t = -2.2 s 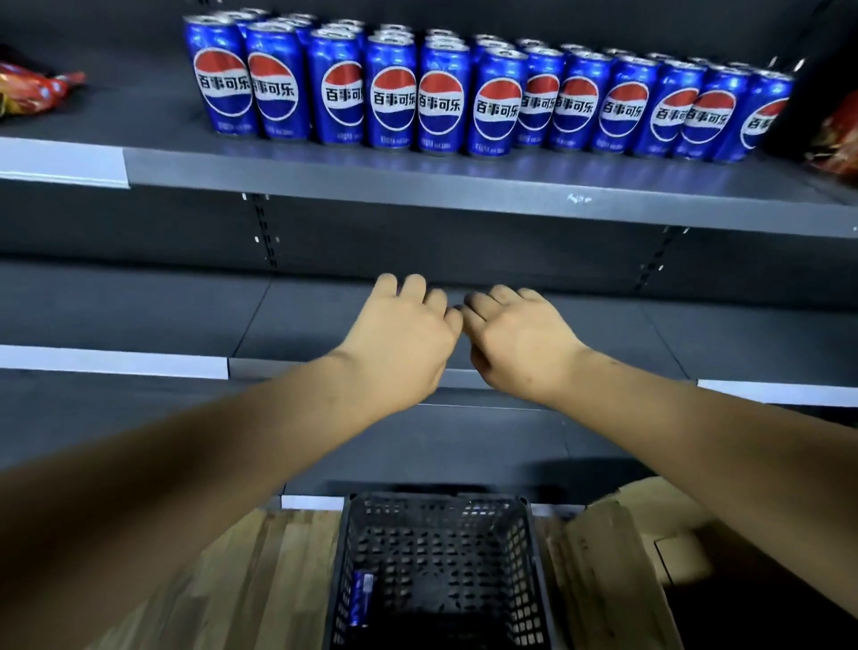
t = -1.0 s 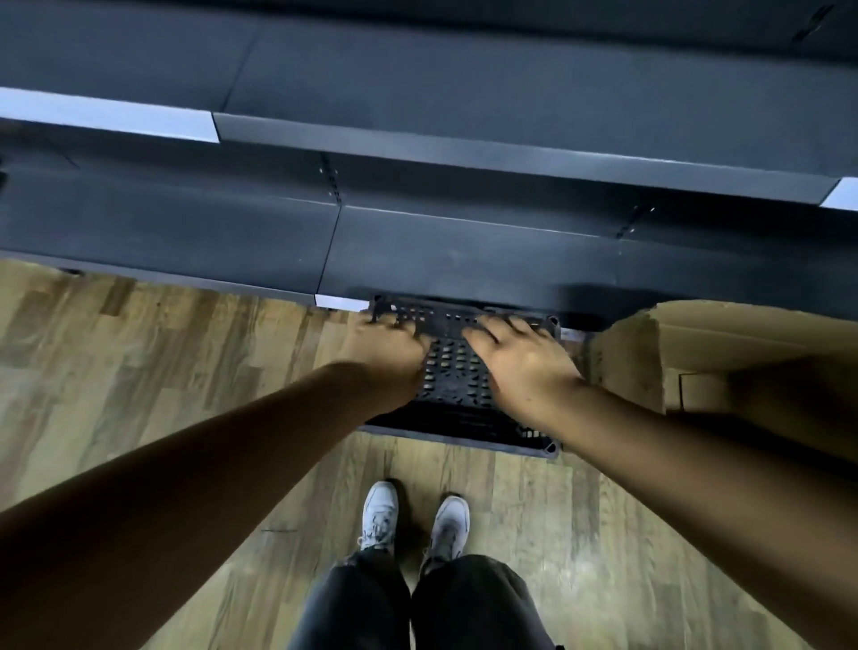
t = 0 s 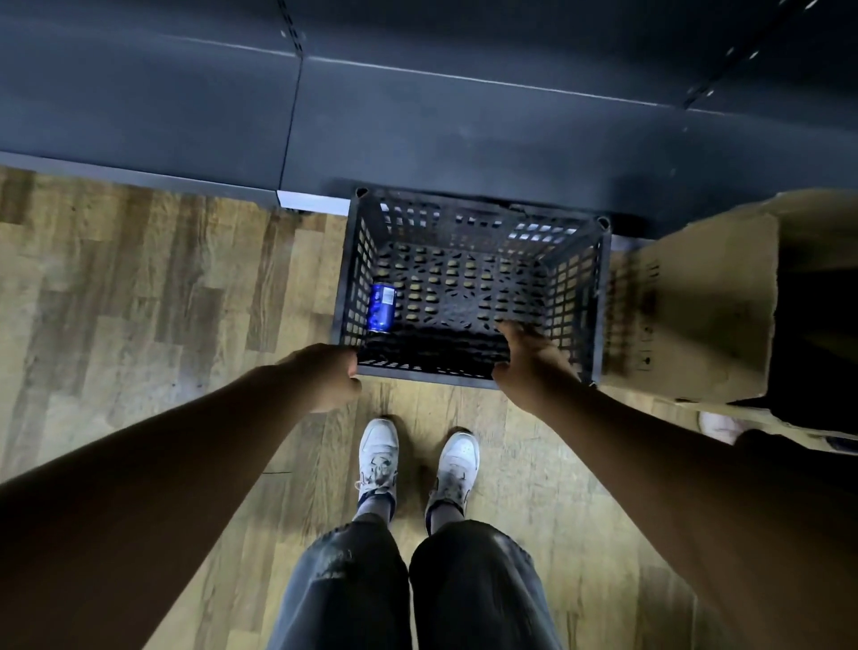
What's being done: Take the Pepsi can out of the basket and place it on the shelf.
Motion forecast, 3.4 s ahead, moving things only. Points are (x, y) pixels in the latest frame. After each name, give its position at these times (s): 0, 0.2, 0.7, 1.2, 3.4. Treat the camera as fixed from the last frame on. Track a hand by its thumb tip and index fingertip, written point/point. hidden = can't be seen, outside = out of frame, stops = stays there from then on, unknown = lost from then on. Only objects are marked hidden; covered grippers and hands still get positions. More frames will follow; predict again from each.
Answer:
blue Pepsi can: (382, 308) (382, 308) (382, 308) (382, 308) (396, 281)
left hand: (358, 380)/(351, 373) (367, 362)/(360, 354) (376, 355)/(376, 339) (379, 354)/(380, 348) (407, 294)/(381, 275)
right hand: (500, 359)/(498, 316) (493, 358)/(492, 319) (481, 363)/(482, 335) (457, 366)/(458, 353) (448, 302)/(447, 301)

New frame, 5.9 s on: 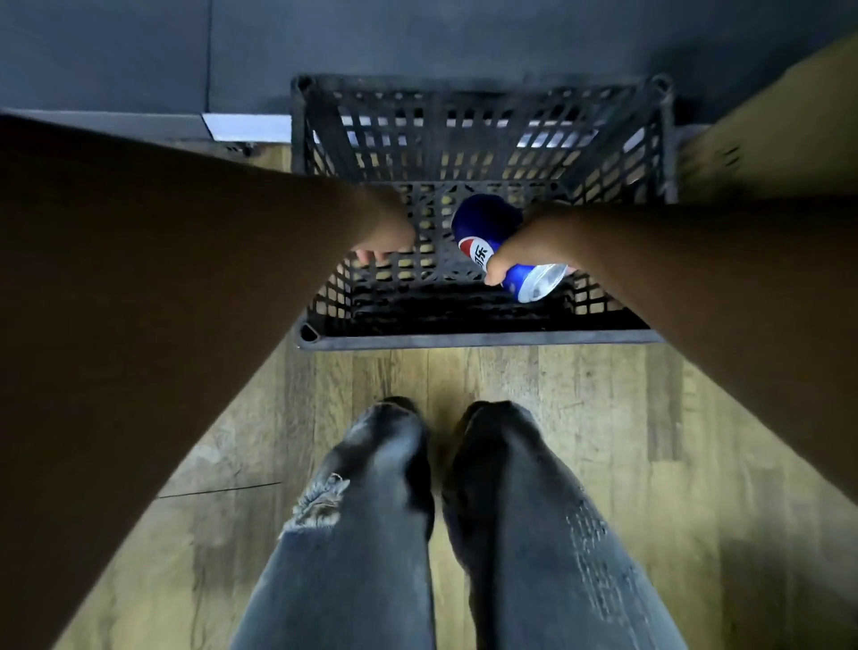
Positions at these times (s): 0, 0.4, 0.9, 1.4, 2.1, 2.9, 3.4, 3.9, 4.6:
blue Pepsi can: (507, 248) (621, 125) hidden hidden hidden hidden hidden hidden hidden
left hand: (408, 237)/(400, 244) (344, 139)/(341, 171) unknown
right hand: (480, 282)/(505, 248) (530, 232)/(569, 163) unknown

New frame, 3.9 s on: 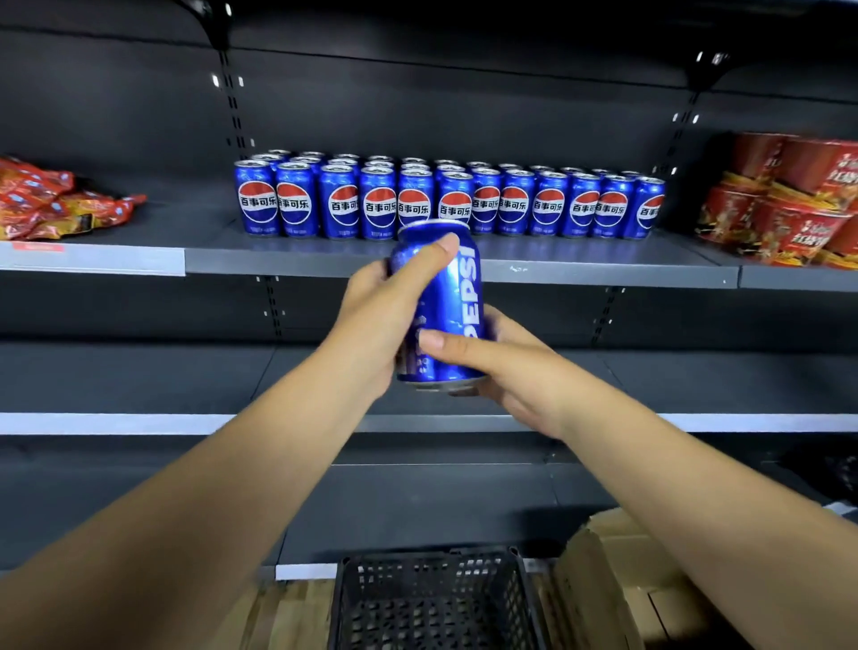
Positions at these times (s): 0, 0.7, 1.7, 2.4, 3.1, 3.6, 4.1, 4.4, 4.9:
blue Pepsi can: (440, 307) (370, 298) (455, 274) (493, 215) (493, 209) stops
left hand: (455, 241)/(450, 260) (368, 215)/(392, 244) (425, 211)/(446, 244) (419, 228)/(423, 235) (412, 222)/(420, 224) (328, 235)/(338, 242) (204, 280)/(217, 292) (217, 268)/(226, 280) (232, 177)/(232, 169)
right hand: (411, 350)/(416, 315) (344, 345)/(365, 312) (427, 313)/(441, 282) (472, 243)/(488, 220) (482, 236)/(499, 225) (422, 245)/(441, 217) (310, 294)/(309, 284) (305, 263)/(296, 256) (276, 180)/(294, 170)

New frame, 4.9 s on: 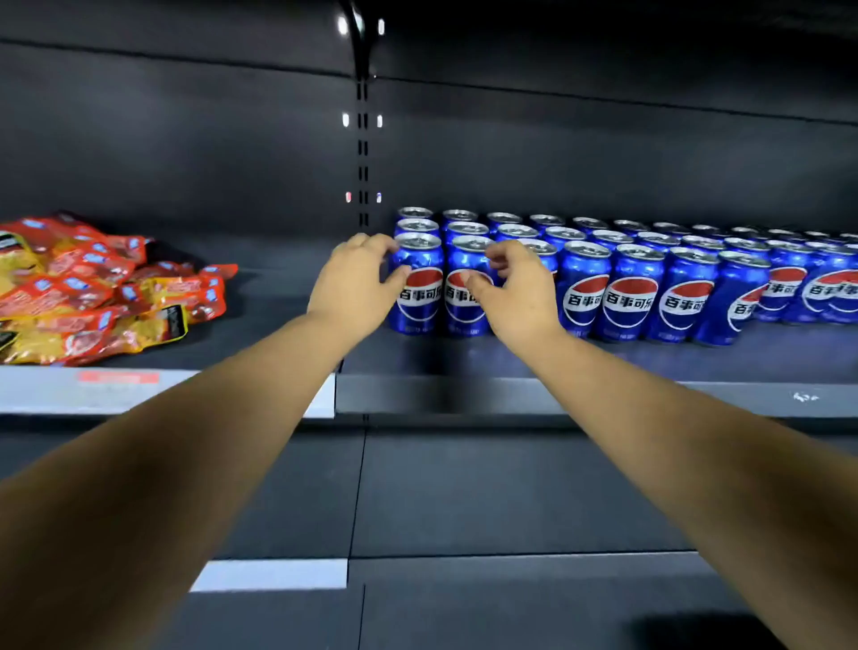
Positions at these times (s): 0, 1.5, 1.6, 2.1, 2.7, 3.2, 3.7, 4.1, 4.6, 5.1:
left hand: (402, 265)/(394, 249) (397, 233)/(438, 259) (397, 233)/(438, 260) (412, 190)/(419, 187) (410, 172)/(413, 197) (415, 186)/(431, 214) (432, 223)/(429, 230) (437, 176)/(445, 153) (419, 302)/(433, 221) (424, 303)/(442, 216)
right hand: (466, 270)/(483, 252) (442, 320)/(404, 306) (444, 322)/(405, 306) (447, 246)/(448, 212) (454, 202)/(465, 198) (439, 206)/(456, 231) (463, 213)/(459, 216) (441, 171)/(443, 167) (467, 305)/(448, 219) (542, 300)/(511, 225)

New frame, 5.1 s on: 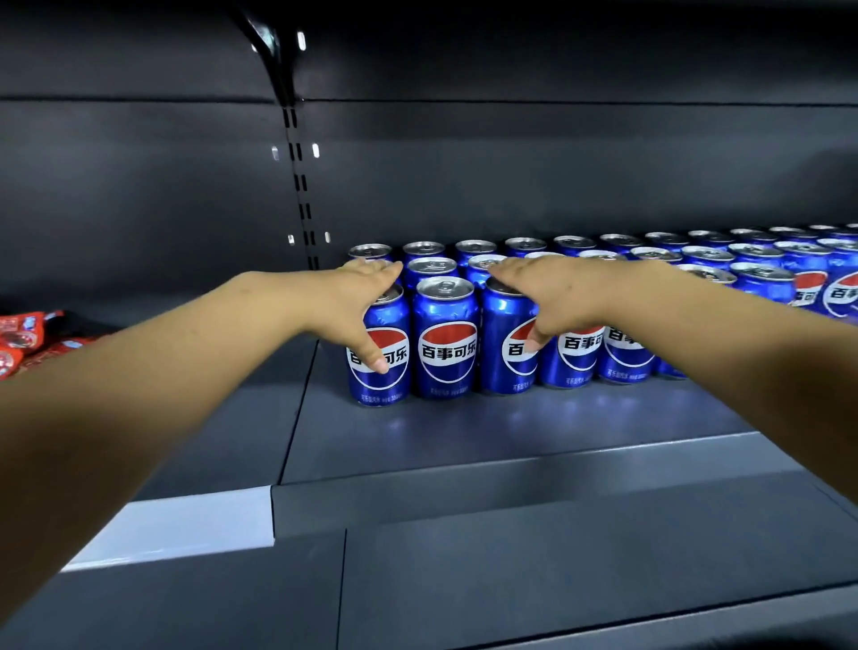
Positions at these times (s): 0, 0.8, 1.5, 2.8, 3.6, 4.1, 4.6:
left hand: (387, 367)/(400, 255) (450, 359)/(451, 258) (324, 252)/(326, 247) (307, 344)/(297, 320) (385, 332)/(402, 319) (495, 331)/(504, 317) (537, 281)/(533, 263)
right hand: (530, 346)/(483, 258) (467, 353)/(448, 260) (434, 402)/(391, 393) (387, 447)/(373, 411) (606, 463)/(537, 411) (696, 412)/(647, 378) (637, 329)/(610, 266)

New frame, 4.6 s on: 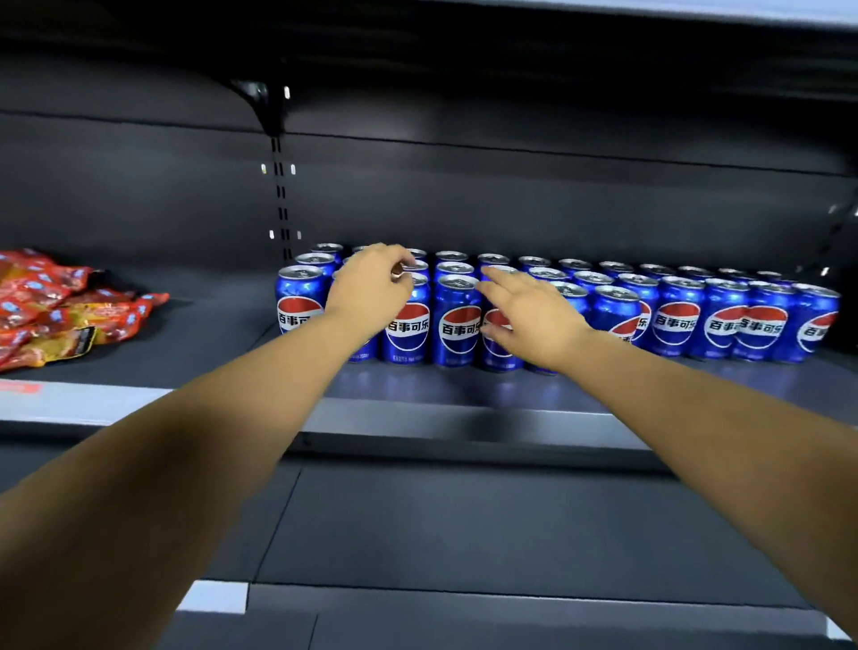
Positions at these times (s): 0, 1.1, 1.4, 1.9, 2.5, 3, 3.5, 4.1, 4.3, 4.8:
blue Pepsi can: (614, 319) (614, 319) (614, 319) (614, 319) (614, 319) (614, 319) (614, 319) (606, 337) stops
blue Pepsi can: (457, 320) (453, 320) (454, 320) (403, 317) (403, 317) (453, 324) stops
left hand: (402, 273)/(410, 262) (404, 326)/(402, 248) (401, 322)/(397, 268) (354, 322)/(369, 243) (334, 318)/(341, 233) (480, 317)/(474, 279) (459, 300)/(465, 284) (509, 303)/(510, 291) (517, 305)/(514, 288) (515, 308)/(517, 283)
right hand: (483, 319)/(474, 272) (456, 330)/(452, 268) (458, 327)/(461, 278) (426, 323)/(433, 253) (398, 291)/(406, 261) (496, 308)/(505, 293) (510, 302)/(493, 279) (574, 313)/(564, 280) stops

